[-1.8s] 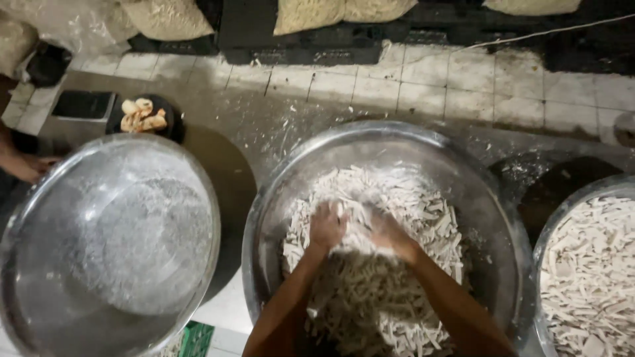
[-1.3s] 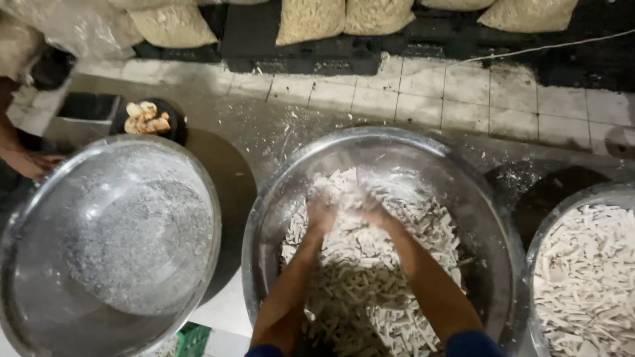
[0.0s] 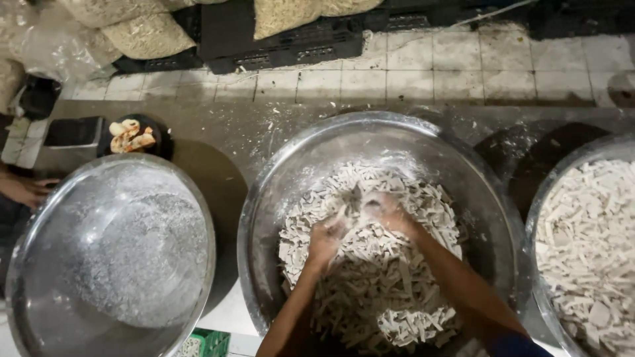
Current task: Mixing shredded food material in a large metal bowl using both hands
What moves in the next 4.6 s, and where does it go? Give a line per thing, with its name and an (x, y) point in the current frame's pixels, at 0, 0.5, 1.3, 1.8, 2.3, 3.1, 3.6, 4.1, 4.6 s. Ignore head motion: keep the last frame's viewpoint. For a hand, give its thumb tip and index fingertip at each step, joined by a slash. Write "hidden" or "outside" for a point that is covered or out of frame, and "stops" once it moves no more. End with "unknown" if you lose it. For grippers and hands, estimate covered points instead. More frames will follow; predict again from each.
left hand: (347, 227)/(348, 228) (338, 217)/(337, 213) (338, 216)/(333, 216) (340, 223)/(338, 217) (350, 226)/(341, 222) (368, 222)/(365, 212) (361, 220)/(363, 219) (368, 228)/(366, 222) (366, 238)/(368, 222)
right hand: (369, 208)/(367, 193) (327, 221)/(334, 208) (376, 212)/(378, 207) (398, 215)/(399, 203) (376, 238)/(382, 233) (387, 226)/(380, 214) (372, 225)/(380, 219) (385, 224)/(388, 220) (378, 230)/(376, 222)

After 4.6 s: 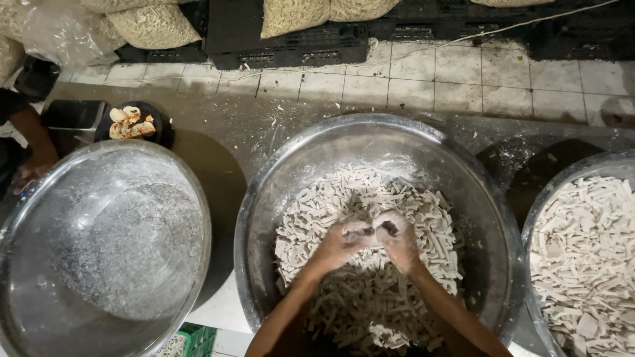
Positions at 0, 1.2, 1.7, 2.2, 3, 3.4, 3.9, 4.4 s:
left hand: (365, 237)/(367, 221) (339, 229)/(337, 228) (341, 234)/(331, 224) (356, 233)/(352, 225) (329, 226)/(312, 210) (341, 214)/(335, 208) (348, 229)/(340, 225) (334, 227)/(336, 221)
right hand: (377, 230)/(375, 222) (349, 223)/(348, 216) (359, 199)/(365, 191) (359, 235)/(364, 235) (323, 202)/(329, 191) (353, 215)/(347, 215) (348, 222)/(350, 214) (357, 211)/(353, 205)

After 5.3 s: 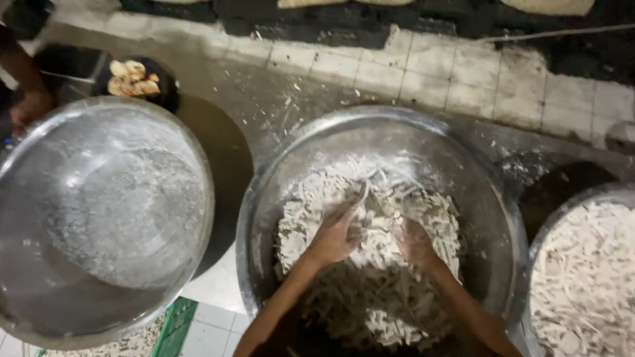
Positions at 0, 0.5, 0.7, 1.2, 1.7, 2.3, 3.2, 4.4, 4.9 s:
left hand: (365, 233)/(365, 198) (361, 231)/(363, 222) (325, 212)/(316, 205) (363, 212)/(361, 206) (347, 198)/(340, 192) (327, 183)/(327, 175) (341, 222)/(341, 203) (341, 225)/(332, 224) (353, 216)/(344, 219)
right hand: (387, 237)/(396, 223) (389, 227)/(394, 220) (397, 204)/(402, 195) (362, 208)/(367, 202) (428, 216)/(420, 203) (417, 194)/(423, 176) (382, 216)/(383, 188) (400, 235)/(399, 222) (373, 224)/(375, 224)

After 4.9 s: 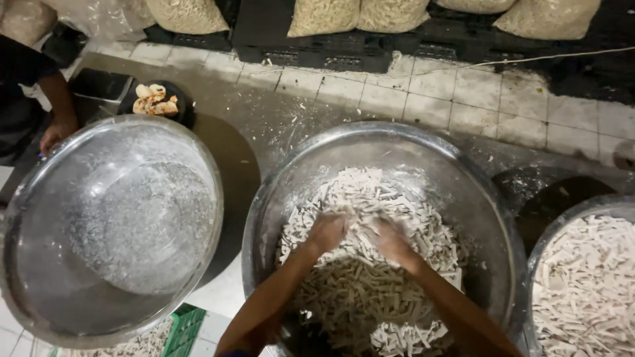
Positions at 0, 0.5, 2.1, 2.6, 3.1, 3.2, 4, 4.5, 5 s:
left hand: (353, 220)/(345, 223) (334, 212)/(336, 201) (347, 237)/(341, 236) (379, 207)/(356, 193) (344, 182)/(341, 178) (365, 187)/(351, 181) (329, 215)/(323, 205) (338, 209)/(342, 205) (340, 216)/(321, 194)
right hand: (374, 228)/(375, 229) (343, 244)/(351, 234) (376, 244)/(364, 232) (375, 218)/(382, 190) (413, 181)/(396, 172) (376, 194)/(379, 176) (330, 205)/(331, 199) (355, 204)/(359, 188) (380, 198)/(377, 186)

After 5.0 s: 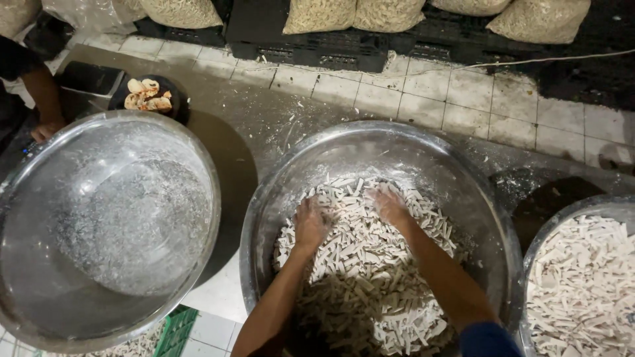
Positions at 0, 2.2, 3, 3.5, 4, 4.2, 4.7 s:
left hand: (336, 221)/(317, 199) (331, 222)/(334, 210) (326, 207)/(330, 203) (353, 238)/(352, 233) (378, 232)/(353, 209) (356, 221)/(338, 216) (371, 198)/(356, 203)
right hand: (375, 203)/(372, 191) (335, 240)/(327, 217) (395, 224)/(406, 204) (392, 219)/(390, 215) (372, 219)/(386, 204) (388, 223)/(402, 203) (388, 212)/(379, 197)

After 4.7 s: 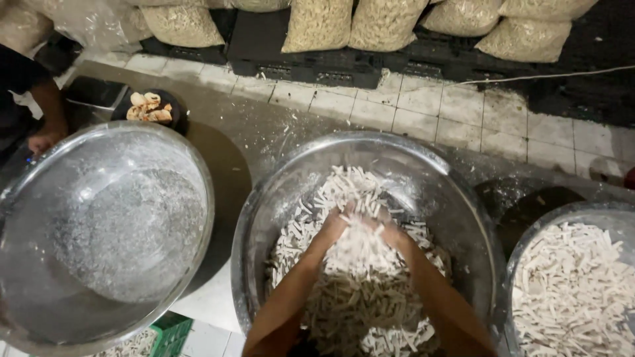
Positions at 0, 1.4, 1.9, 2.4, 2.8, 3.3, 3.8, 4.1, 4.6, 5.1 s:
pile of floured white food strips: (357, 266) (354, 261) (352, 270) (356, 256) (360, 259) (352, 262) (351, 262) (352, 267) (342, 257) (350, 257)
left hand: (356, 202)/(343, 208) (345, 191)/(339, 185) (360, 235)/(332, 212) (346, 212)/(340, 214) (318, 203)/(315, 191) (338, 229)/(334, 214) (348, 238)/(346, 223) (339, 244)/(340, 235) (290, 228)/(286, 226) (305, 218)/(305, 218)
right hand: (375, 218)/(367, 203) (385, 207)/(385, 205) (367, 243)/(383, 229) (364, 215)/(377, 218) (341, 269)/(345, 247) (340, 227)/(340, 219) (351, 237)/(354, 235) (351, 242)/(354, 236) (363, 191)/(363, 192) (358, 215)/(360, 204)

